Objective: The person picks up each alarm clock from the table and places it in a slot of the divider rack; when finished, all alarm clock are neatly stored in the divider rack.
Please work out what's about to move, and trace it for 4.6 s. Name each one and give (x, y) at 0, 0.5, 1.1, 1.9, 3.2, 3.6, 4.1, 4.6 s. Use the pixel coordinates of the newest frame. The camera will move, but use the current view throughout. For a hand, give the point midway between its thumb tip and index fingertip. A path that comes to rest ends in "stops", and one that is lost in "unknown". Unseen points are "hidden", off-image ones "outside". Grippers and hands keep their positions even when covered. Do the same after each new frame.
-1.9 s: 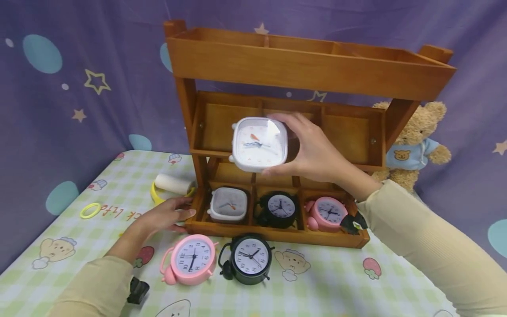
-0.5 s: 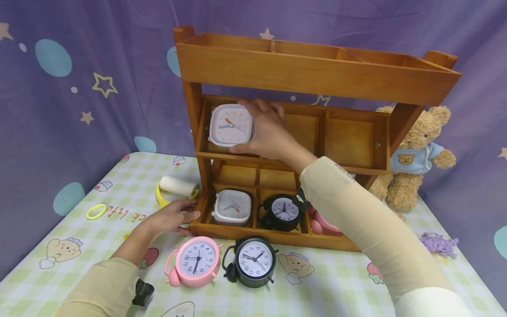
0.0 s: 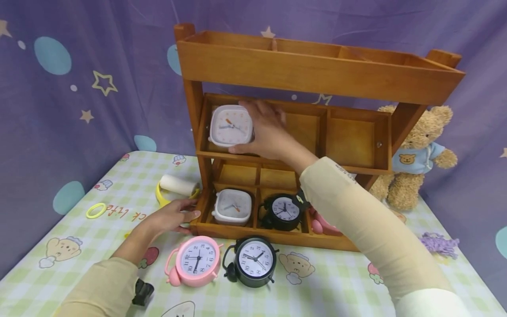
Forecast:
right hand: (229, 126) (227, 125) (235, 124) (267, 164) (266, 249) (258, 258) (251, 258) (253, 260)

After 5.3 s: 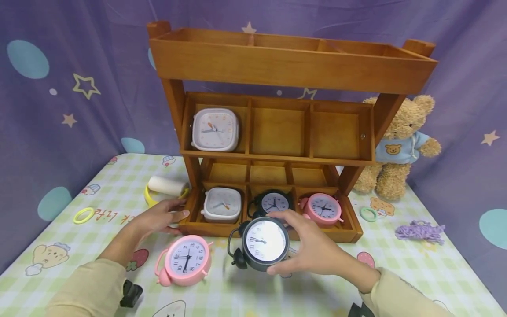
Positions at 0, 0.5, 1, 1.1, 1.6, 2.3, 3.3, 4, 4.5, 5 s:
black twin-bell alarm clock: (265, 242) (282, 213) (290, 172) (291, 164) (292, 135) (280, 124) (283, 136) stops
right hand: (261, 242) (277, 215) (288, 173) (289, 166) (289, 137) (275, 124) (276, 124) (285, 136) (282, 167) (251, 211)

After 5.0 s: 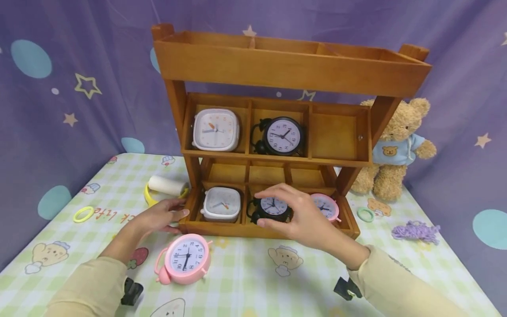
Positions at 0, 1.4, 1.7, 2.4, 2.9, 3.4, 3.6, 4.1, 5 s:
pink twin-bell alarm clock: (186, 258) (187, 258) (185, 258) (181, 259) (192, 262) (212, 256) (222, 252) (252, 233) (333, 167)
right hand: (250, 210) (189, 257) (180, 255) (176, 263) (185, 265) (202, 260) (212, 255) (242, 234) (323, 169)

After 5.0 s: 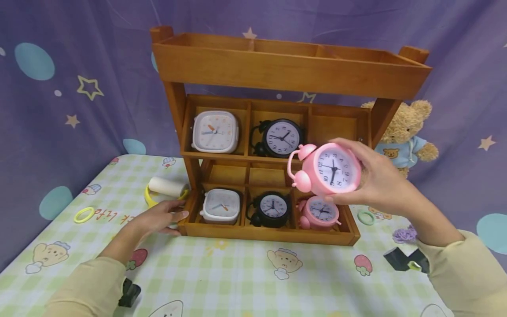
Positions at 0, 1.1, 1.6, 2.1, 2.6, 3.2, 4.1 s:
pink twin-bell alarm clock: (333, 169) (342, 135) (339, 139) (340, 142) stops
right hand: (322, 171) (329, 139) (326, 143) (326, 143) (334, 141) (350, 154) unknown

